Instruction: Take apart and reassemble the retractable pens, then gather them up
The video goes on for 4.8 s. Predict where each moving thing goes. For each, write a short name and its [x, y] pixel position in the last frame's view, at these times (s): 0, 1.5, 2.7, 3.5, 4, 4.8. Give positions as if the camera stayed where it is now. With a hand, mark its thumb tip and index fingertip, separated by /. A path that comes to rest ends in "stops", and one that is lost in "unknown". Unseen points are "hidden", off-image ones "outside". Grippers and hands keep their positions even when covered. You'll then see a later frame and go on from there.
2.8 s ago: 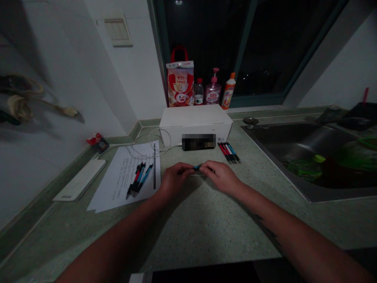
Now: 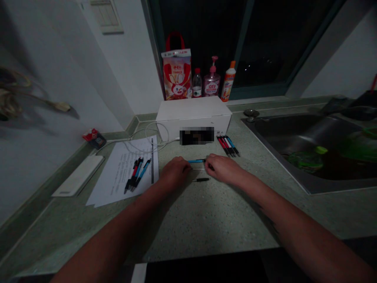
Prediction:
blue retractable pen: [197, 161] [196, 163] [213, 150] [206, 153] [205, 151] [203, 155]
black pen grip section: [202, 179] [202, 179] [202, 179] [202, 179] [202, 179] [181, 161]
thin white pen refill: [199, 170] [199, 170] [203, 166] [194, 155] [196, 149] [195, 156]
left hand: [188, 168]/[190, 171] [182, 162]/[185, 166] [187, 166]/[189, 169] [180, 157]/[186, 158] [188, 161]/[187, 151] [183, 160]/[187, 156]
right hand: [208, 167]/[208, 169] [204, 163]/[202, 163] [210, 151]/[208, 148] [208, 155]/[202, 151] [209, 157]/[199, 151] [210, 159]/[200, 156]

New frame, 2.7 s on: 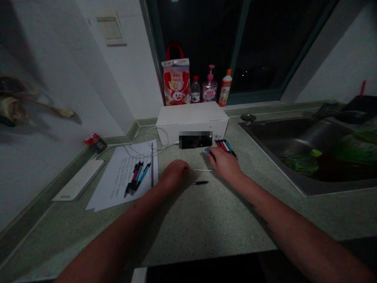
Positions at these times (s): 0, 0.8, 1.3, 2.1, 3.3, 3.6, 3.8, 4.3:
blue retractable pen: [211, 154] [205, 156] [204, 155] [202, 159] [195, 169] stops
black pen grip section: [201, 182] [201, 182] [201, 182] [181, 165] [185, 169] stops
thin white pen refill: [201, 170] [193, 159] [195, 153] [193, 160] hidden hidden hidden hidden
left hand: [186, 170]/[188, 173] [180, 161]/[185, 162] [187, 165]/[186, 155] [183, 163]/[186, 160] [187, 170]/[191, 169] [187, 170]/[191, 171] stops
right hand: [209, 155]/[207, 152] [206, 158]/[201, 155] [207, 161]/[198, 154] [208, 163]/[199, 160] [197, 170]/[193, 170] [196, 172]/[193, 169] [196, 171]/[195, 173] [196, 170]/[195, 176]

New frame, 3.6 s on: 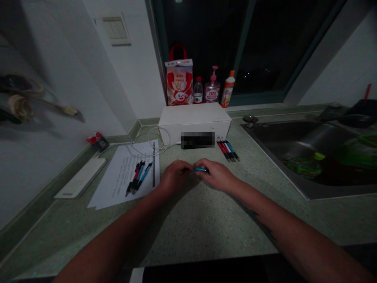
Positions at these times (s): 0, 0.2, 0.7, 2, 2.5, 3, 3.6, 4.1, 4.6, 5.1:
black pen grip section: [187, 170] [187, 171] [188, 172] [193, 167] [193, 166] [188, 165] [189, 164] [198, 174] stops
left hand: [189, 170]/[193, 171] [190, 171]/[194, 173] [190, 171]/[194, 173] [189, 166]/[189, 167] [189, 166]/[190, 166] [189, 167]/[189, 166] [188, 167]/[188, 165] [200, 181]/[200, 179] stops
right hand: [198, 172]/[195, 169] [197, 171]/[196, 173] [198, 170]/[196, 176] [199, 168]/[197, 169] [199, 168]/[197, 169] [199, 168]/[197, 167] [201, 163]/[200, 162] [202, 158]/[202, 146] stops

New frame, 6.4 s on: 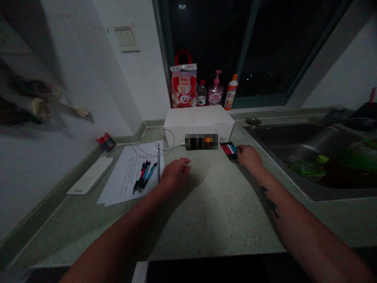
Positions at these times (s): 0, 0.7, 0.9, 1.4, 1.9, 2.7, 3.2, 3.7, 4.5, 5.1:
blue retractable pen: [150, 175] [177, 163] [198, 168] [201, 166] [200, 162] [201, 166] [200, 168] [200, 167] [205, 165] [211, 156]
black pen grip section: hidden hidden hidden hidden hidden hidden hidden hidden [190, 170] [197, 182]
thin white pen refill: hidden hidden hidden hidden hidden hidden hidden hidden [199, 166] [209, 181]
left hand: [187, 167]/[189, 163] [174, 167]/[175, 167] [192, 172]/[197, 168] [194, 173]/[196, 169] [189, 167]/[192, 165] [191, 169]/[194, 167] [192, 170]/[196, 168] [192, 170]/[195, 169] [191, 170]/[196, 168] [198, 183]/[200, 183]
right hand: [239, 150]/[236, 149] [211, 158]/[207, 157] [199, 173]/[193, 166] [201, 166]/[202, 167] [205, 157]/[209, 163] [203, 164]/[203, 169] [202, 168]/[201, 169] [202, 167]/[199, 166] [207, 165]/[204, 165] [210, 157]/[207, 155]

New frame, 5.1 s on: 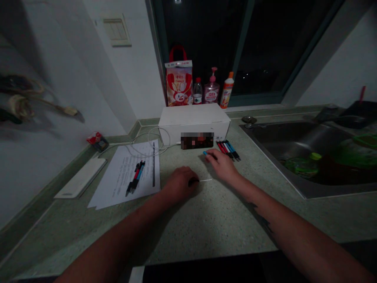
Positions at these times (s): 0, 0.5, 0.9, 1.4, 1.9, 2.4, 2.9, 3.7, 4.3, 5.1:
blue retractable pen: [207, 155] [201, 161] [203, 159] [201, 167] [197, 167] stops
black pen grip section: [193, 182] [194, 181] [194, 181] [194, 181] [195, 181] [190, 173] [185, 170] [188, 173] [189, 171] [195, 167]
thin white pen refill: [206, 180] [205, 180] [205, 180] [205, 180] [205, 180] [200, 171] [197, 166] [200, 170] [199, 179] [199, 179]
left hand: [195, 182]/[197, 182] [194, 169]/[198, 170] [189, 170]/[192, 169] [189, 173]/[192, 173] [193, 177]/[193, 177] [191, 175]/[194, 174] [185, 171]/[189, 170] [187, 176]/[190, 176] [189, 173]/[190, 173] [190, 169]/[193, 170]
right hand: [207, 156]/[203, 154] [198, 166]/[191, 168] [202, 160]/[198, 158] [202, 168]/[200, 166] [199, 165]/[197, 163] [196, 173]/[195, 171] [206, 164]/[204, 166] [210, 168]/[208, 171] [200, 177]/[198, 172] [199, 165]/[200, 171]

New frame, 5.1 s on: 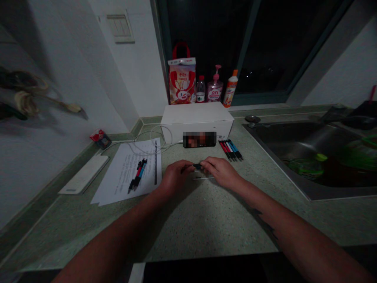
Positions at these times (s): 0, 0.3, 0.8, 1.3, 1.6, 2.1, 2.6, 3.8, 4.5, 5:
black pen grip section: [197, 166] [198, 164] [196, 166] [196, 167] [204, 169] [201, 184] [201, 184] [202, 173] [201, 167] [201, 165]
right hand: [201, 164]/[202, 170] [201, 167]/[199, 166] [199, 166]/[198, 170] [199, 168]/[195, 167] [201, 173]/[199, 171] [199, 190]/[197, 183] [200, 189]/[197, 185] [201, 176]/[200, 175] [201, 170]/[200, 169] [199, 169]/[198, 165]

